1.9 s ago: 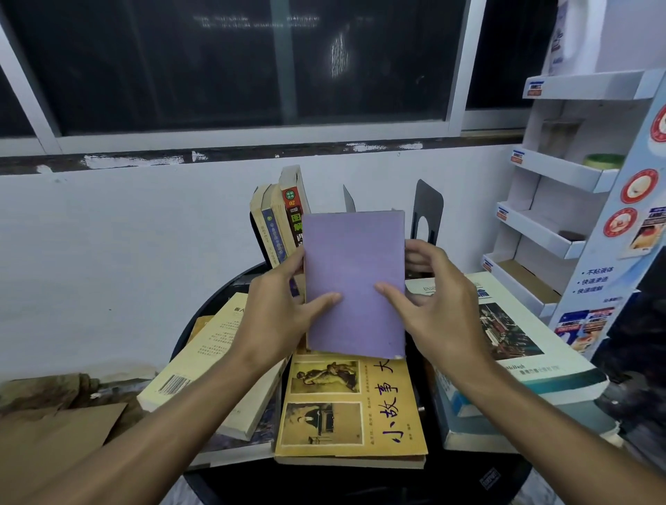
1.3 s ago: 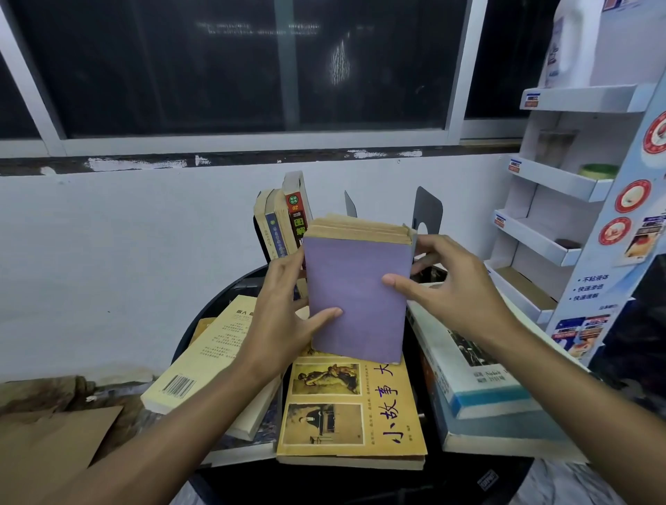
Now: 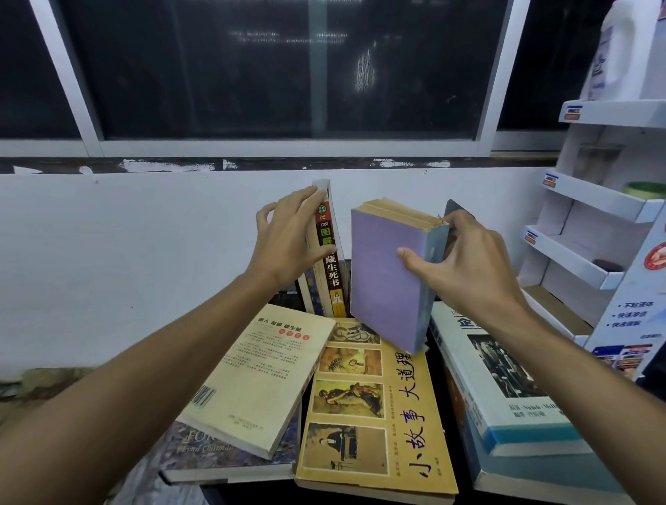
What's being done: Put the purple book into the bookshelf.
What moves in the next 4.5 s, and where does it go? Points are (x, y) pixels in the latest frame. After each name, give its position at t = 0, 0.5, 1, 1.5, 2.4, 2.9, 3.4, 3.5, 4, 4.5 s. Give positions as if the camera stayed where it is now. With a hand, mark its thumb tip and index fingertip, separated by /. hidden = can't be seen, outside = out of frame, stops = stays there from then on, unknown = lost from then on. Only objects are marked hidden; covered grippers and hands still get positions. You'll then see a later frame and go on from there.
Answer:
thick purple book with a blue spine: (393, 275) (367, 261) (352, 253) (338, 249) (337, 257) (335, 261) (336, 262) (335, 262) (299, 262) (299, 262)
beige paperback book: (260, 375) (260, 375) (260, 375) (260, 375) (260, 375) (260, 375) (260, 375) (260, 375) (260, 375) (237, 378)
left hand: (336, 247)/(323, 190) (325, 238)/(322, 197) (323, 238)/(318, 198) (324, 237)/(316, 196) (329, 237)/(321, 194) (329, 238)/(321, 195) (327, 237)/(320, 194) (325, 238)/(319, 194) (282, 270)/(282, 245) (244, 339)/(240, 336)
right hand: (401, 248)/(436, 238) (374, 230)/(409, 223) (354, 216)/(384, 201) (347, 225)/(377, 219) (335, 240)/(363, 239) (345, 273)/(357, 239) (345, 273)/(357, 240) (344, 276)/(357, 242) (325, 305)/(338, 286) (301, 352)/(312, 346)

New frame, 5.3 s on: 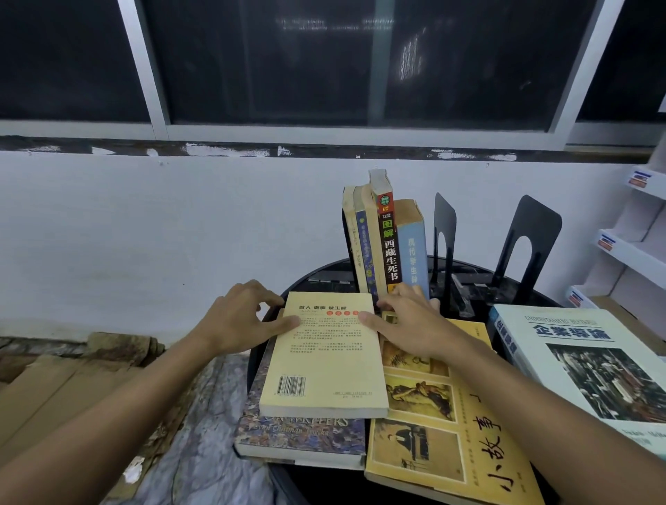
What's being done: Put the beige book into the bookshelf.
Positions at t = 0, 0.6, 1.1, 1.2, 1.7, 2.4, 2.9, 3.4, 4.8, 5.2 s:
beige paperback book: (327, 352) (325, 349) (329, 323) (333, 310) (338, 300) (397, 296) (474, 290) (491, 274) (465, 249) (444, 243)
left hand: (303, 320)/(290, 308) (302, 317)/(298, 309) (297, 292)/(292, 254) (298, 284)/(292, 241) (301, 283)/(295, 225) (349, 258)/(341, 206) (399, 234)/(392, 179) (411, 235)/(396, 179) (412, 246)/(415, 210) (412, 240)/(415, 223)
right hand: (360, 313)/(370, 307) (354, 312)/(363, 312) (365, 287)/(379, 255) (369, 280)/(386, 242) (374, 260)/(388, 235) (434, 246)/(455, 231) (503, 233)/(535, 223) (517, 219)/(549, 214) (474, 199)/(499, 194) (449, 208)/(470, 205)

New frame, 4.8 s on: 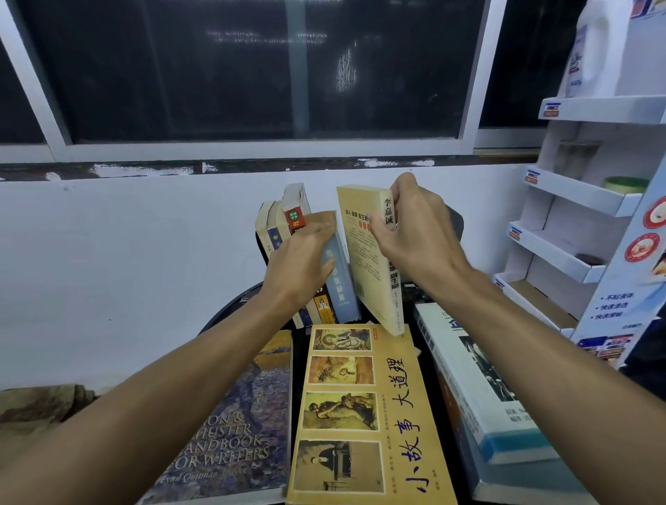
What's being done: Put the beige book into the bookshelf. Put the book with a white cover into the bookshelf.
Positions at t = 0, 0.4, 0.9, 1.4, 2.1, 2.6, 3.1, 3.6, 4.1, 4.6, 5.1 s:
beige paperback book: (373, 258) (355, 253) (351, 253) (352, 261) (351, 261) (352, 261) (373, 249) stops
white book with a city photo and teal stripe: (484, 370) (484, 370) (484, 370) (484, 370) (484, 370) (484, 370) (484, 370) (484, 370) (545, 374) (539, 370) (543, 368)
left hand: (331, 257)/(331, 222) (332, 251)/(333, 234) (329, 251)/(334, 228) (329, 251)/(333, 226) (330, 251)/(334, 220) (332, 251)/(334, 221) (363, 262)/(358, 240) (449, 339)/(426, 317) (459, 343)/(443, 342) (463, 331)/(446, 317) (466, 331)/(446, 316)
right hand: (374, 209)/(395, 203) (358, 219)/(375, 214) (349, 228)/(363, 224) (346, 235)/(360, 218) (354, 266)/(343, 215) (354, 265)/(343, 213) (394, 272)/(391, 240) (517, 333)/(537, 325) (531, 345)/(563, 356) (534, 330)/(535, 335) (533, 322)/(527, 305)

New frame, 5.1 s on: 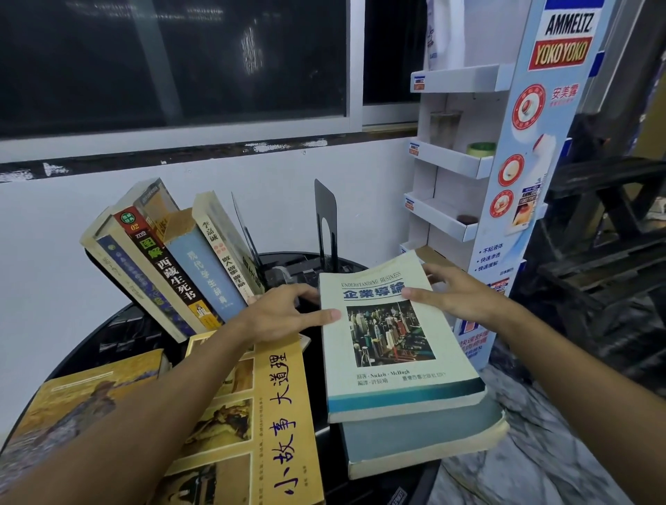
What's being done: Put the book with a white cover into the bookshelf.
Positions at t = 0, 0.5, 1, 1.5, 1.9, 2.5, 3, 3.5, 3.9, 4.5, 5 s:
white book with a city photo and teal stripe: (393, 337) (386, 290) (372, 270) (365, 270) (321, 264) (266, 235) (249, 231) (241, 239) (235, 242) (233, 245) (229, 244)
left hand: (340, 312)/(330, 298) (326, 271)/(311, 220) (314, 257)/(302, 195) (310, 255)/(298, 192) (255, 245)/(240, 191) (223, 251)/(206, 227) (220, 251)/(206, 227) (219, 252)/(207, 223) (221, 252)/(207, 220) (220, 251)/(206, 216) (220, 251)/(205, 213)
right hand: (403, 289)/(401, 273) (423, 244)/(427, 205) (420, 238)/(431, 197) (413, 218)/(423, 196) (352, 198)/(375, 183) (292, 172)/(324, 171) (274, 184)/(298, 186) (266, 201)/(283, 205) (243, 210)/(268, 209) (248, 263)/(257, 234) (246, 258)/(252, 230)

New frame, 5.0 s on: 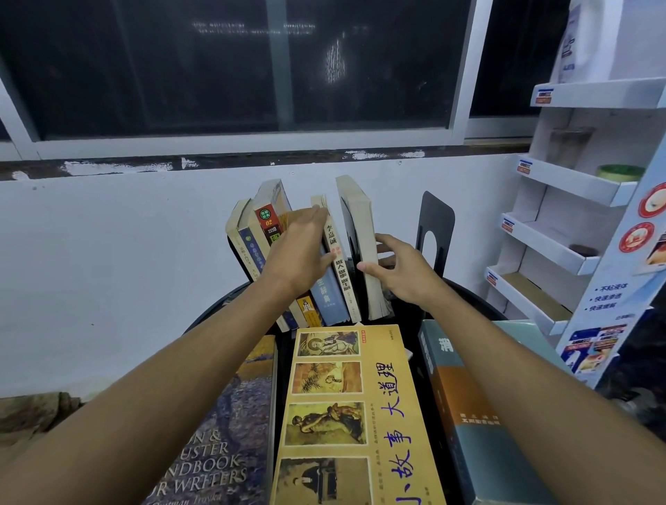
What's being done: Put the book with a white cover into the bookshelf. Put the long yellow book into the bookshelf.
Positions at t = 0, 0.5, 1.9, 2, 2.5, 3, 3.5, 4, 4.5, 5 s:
long yellow book with four pictures: (354, 418) (354, 418) (356, 422) (357, 419) (356, 328) (348, 310) (350, 318) (380, 344) (420, 337) (434, 294)
left hand: (337, 252)/(329, 215) (338, 250)/(328, 215) (324, 374)/(302, 375) (321, 369)/(306, 364) (301, 299)/(302, 273) (298, 298)/(297, 260) (317, 358)/(329, 297) (400, 388)/(371, 285) (437, 374)/(394, 268) (384, 252)/(368, 180)
right hand: (359, 262)/(365, 235) (362, 268)/(371, 241) (377, 375)/(405, 384) (379, 367)/(408, 376) (394, 303)/(413, 282) (390, 292)/(409, 266) (342, 303)/(375, 251) (343, 280)/(379, 236) (418, 254)/(444, 252) (443, 220)/(465, 215)

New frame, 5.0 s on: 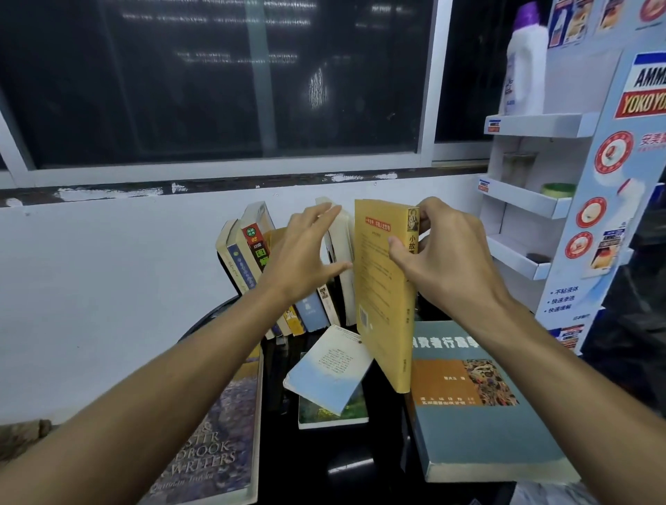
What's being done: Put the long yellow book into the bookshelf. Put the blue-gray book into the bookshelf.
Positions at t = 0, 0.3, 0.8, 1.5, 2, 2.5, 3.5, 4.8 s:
long yellow book with four pictures: (386, 292) (389, 284) (384, 267) (363, 248) (358, 252) (353, 254) (355, 255) (363, 256)
left hand: (352, 262)/(337, 201) (349, 250)/(349, 196) (346, 240)/(343, 214) (346, 236)/(340, 221) (344, 235)/(335, 211) (347, 233)/(340, 216) (348, 232)/(341, 214) (425, 372)/(420, 371)
right hand: (393, 233)/(410, 228) (393, 224)/(409, 221) (384, 212)/(401, 211) (367, 219)/(379, 217) (360, 223)/(372, 221) (356, 226)/(359, 228) (355, 254)/(356, 234) (491, 361)/(519, 378)

